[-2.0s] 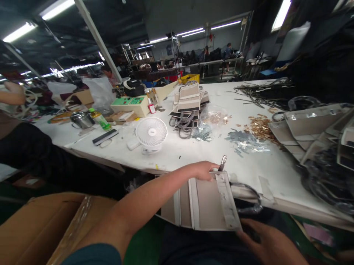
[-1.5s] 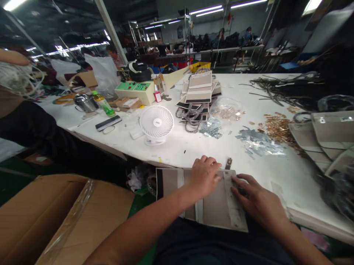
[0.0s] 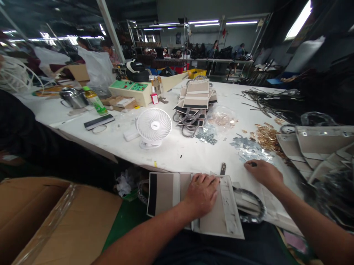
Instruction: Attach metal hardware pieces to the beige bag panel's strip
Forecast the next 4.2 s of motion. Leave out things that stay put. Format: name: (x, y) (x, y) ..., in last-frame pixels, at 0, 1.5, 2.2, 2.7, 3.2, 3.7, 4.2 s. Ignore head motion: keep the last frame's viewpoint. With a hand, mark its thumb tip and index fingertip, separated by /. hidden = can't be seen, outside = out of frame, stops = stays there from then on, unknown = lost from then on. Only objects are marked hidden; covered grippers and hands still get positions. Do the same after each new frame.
beige bag panel with handles: (194, 204) (195, 205) (196, 203) (198, 207) (201, 209) (202, 211) (204, 208)
dark-handled metal hand tool: (253, 165) (232, 177) (243, 176) (234, 173) (232, 173) (235, 175) (247, 171)
left hand: (218, 193)/(220, 179) (222, 184)/(222, 182) (223, 184)/(223, 183) (220, 180)/(218, 176) (223, 183)/(214, 179) (223, 183)/(216, 179) (222, 181)/(217, 178)
right hand: (246, 164)/(247, 165) (225, 181)/(226, 183) (252, 157)/(253, 168) (222, 167)/(227, 181) (220, 165)/(226, 180) (229, 161)/(236, 175) (234, 162)/(241, 176)

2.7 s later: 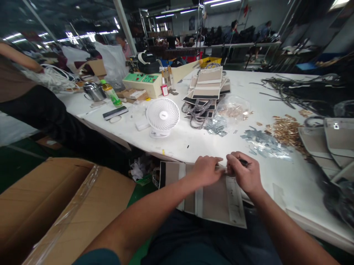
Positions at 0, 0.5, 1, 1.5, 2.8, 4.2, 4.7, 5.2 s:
beige bag panel with handles: (200, 194) (203, 196) (204, 198) (206, 195) (204, 194) (197, 182) (198, 187) (200, 190)
dark-handled metal hand tool: (238, 163) (235, 162) (238, 165) (251, 161) (237, 170) hidden hidden (270, 155)
left hand: (224, 170)/(223, 167) (227, 174)/(218, 169) (228, 173)/(220, 170) (226, 172)/(222, 169) (236, 228)/(230, 189) (213, 196)/(228, 190) (225, 221)/(234, 192) (225, 223)/(235, 193)
right hand: (225, 156)/(230, 170) (223, 154)/(229, 169) (232, 150)/(239, 165) (238, 152)/(245, 166) (229, 171)/(228, 166) unknown

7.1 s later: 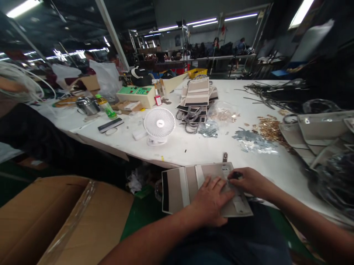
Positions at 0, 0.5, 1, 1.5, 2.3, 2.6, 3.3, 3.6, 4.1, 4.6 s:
dark-handled metal hand tool: (238, 176) (237, 178) (237, 178) (240, 178) (247, 175) (250, 174) (241, 173) (245, 172) (229, 179) (238, 174)
small silver metal plate: (228, 180) (230, 183) (229, 184) (231, 184) (232, 185) (232, 185) (232, 185) (232, 186) (231, 187) (230, 189)

